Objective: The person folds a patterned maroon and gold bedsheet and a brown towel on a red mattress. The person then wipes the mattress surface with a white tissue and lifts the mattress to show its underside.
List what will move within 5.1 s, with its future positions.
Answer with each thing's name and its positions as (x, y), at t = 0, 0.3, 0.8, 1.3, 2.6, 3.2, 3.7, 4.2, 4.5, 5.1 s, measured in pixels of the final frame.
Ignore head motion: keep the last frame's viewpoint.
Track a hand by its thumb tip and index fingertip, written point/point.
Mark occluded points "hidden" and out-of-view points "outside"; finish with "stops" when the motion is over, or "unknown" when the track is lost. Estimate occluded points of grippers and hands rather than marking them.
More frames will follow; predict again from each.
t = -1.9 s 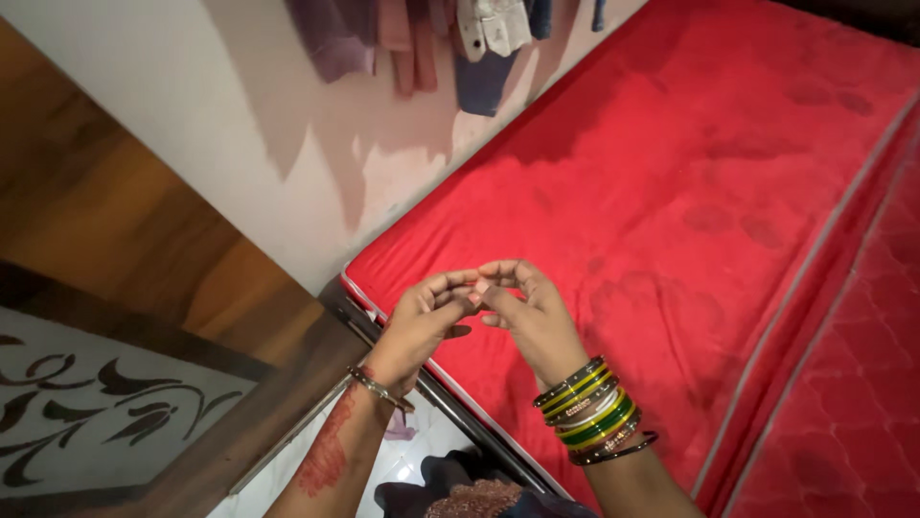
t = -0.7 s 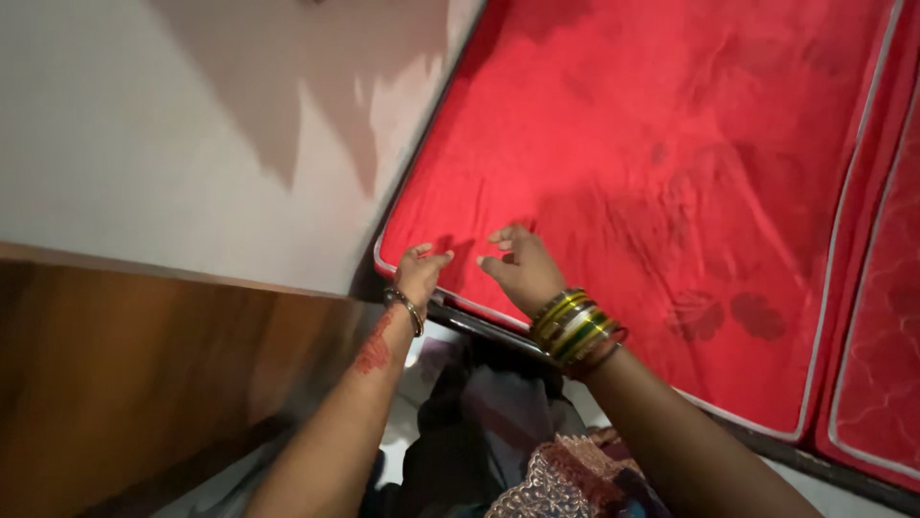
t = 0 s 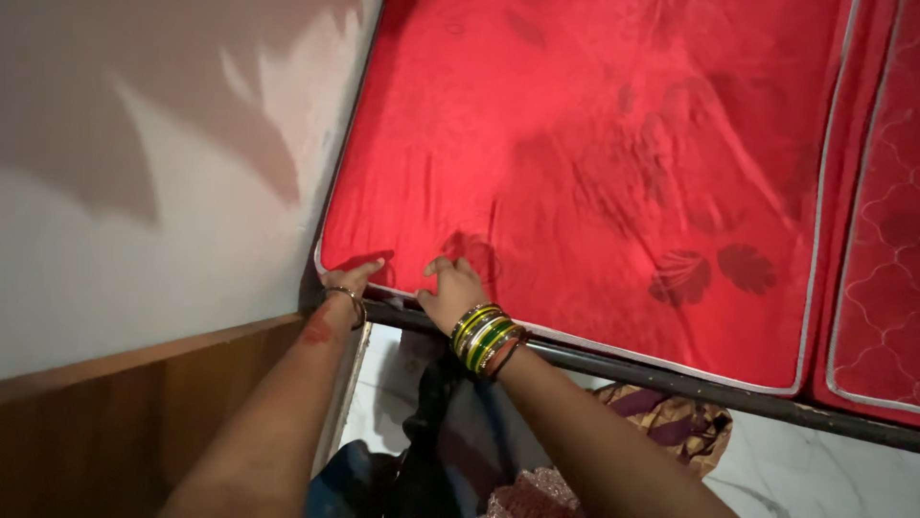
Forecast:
red mattress: (597, 144) (597, 144) (592, 69) (592, 56) outside outside outside hidden hidden outside
left hand: (381, 261)/(337, 276) (369, 259)/(336, 282) (332, 258)/(322, 293) (322, 260)/(334, 267) unknown

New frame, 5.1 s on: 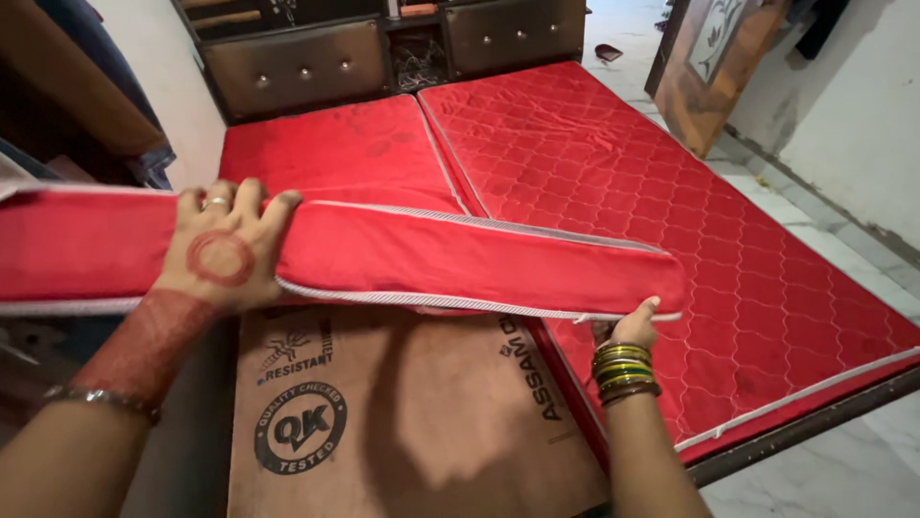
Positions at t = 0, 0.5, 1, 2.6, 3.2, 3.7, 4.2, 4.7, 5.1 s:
red mattress: (374, 230) (359, 244) (311, 264) (153, 232) (41, 185) (175, 225) (182, 219) (188, 231) (194, 208)
left hand: (281, 265)/(291, 190) (228, 338)/(187, 278) (250, 456)/(165, 441) outside outside outside (86, 164)/outside (75, 11)/outside (134, 60)/outside
right hand: (658, 295)/(621, 304) (635, 202)/(618, 225) outside/(520, 46) unknown

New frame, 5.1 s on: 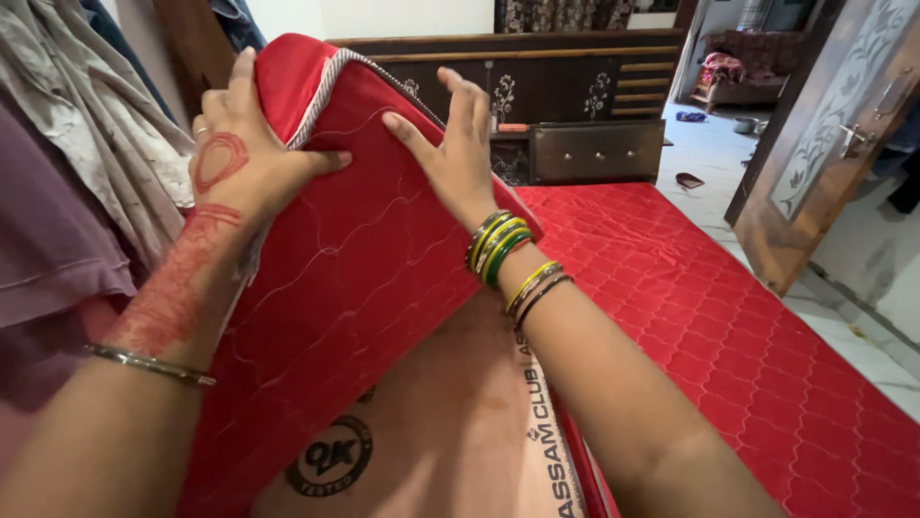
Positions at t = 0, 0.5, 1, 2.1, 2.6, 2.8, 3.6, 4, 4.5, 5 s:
red mattress: (352, 273) (358, 264) (337, 256) (62, 345) (11, 373) (39, 349) (67, 316) (29, 324) (5, 320) outside
left hand: (344, 167)/(243, 49) (347, 184)/(255, 99) (343, 206)/(272, 130) outside outside outside outside outside outside outside
right hand: (389, 119)/(438, 78) (432, 117)/(429, 126) (442, 64)/(451, 114) outside outside outside outside outside outside outside

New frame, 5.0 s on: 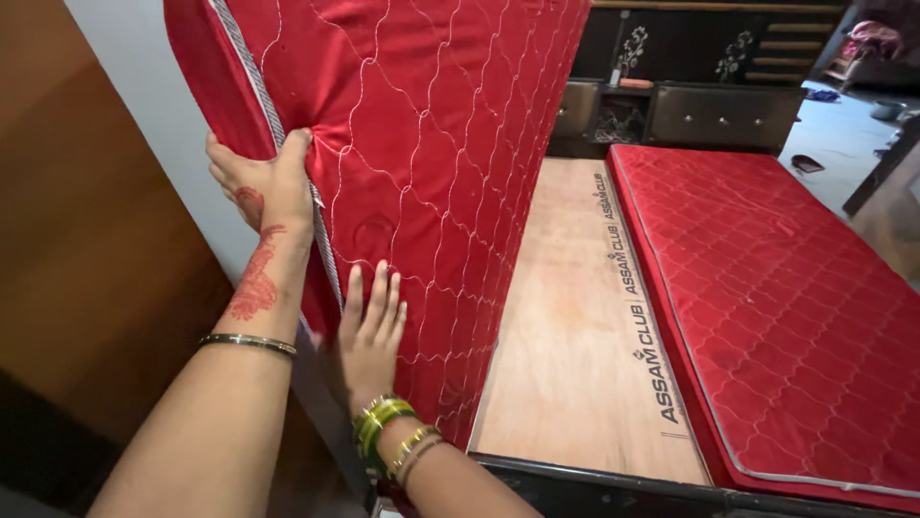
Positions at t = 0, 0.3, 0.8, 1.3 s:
red mattress: (417, 201) (417, 211) (416, 235) (423, 226)
right hand: (310, 334)/(367, 265) (324, 333)/(394, 283) (351, 361)/(370, 368) (380, 382)/(398, 396)

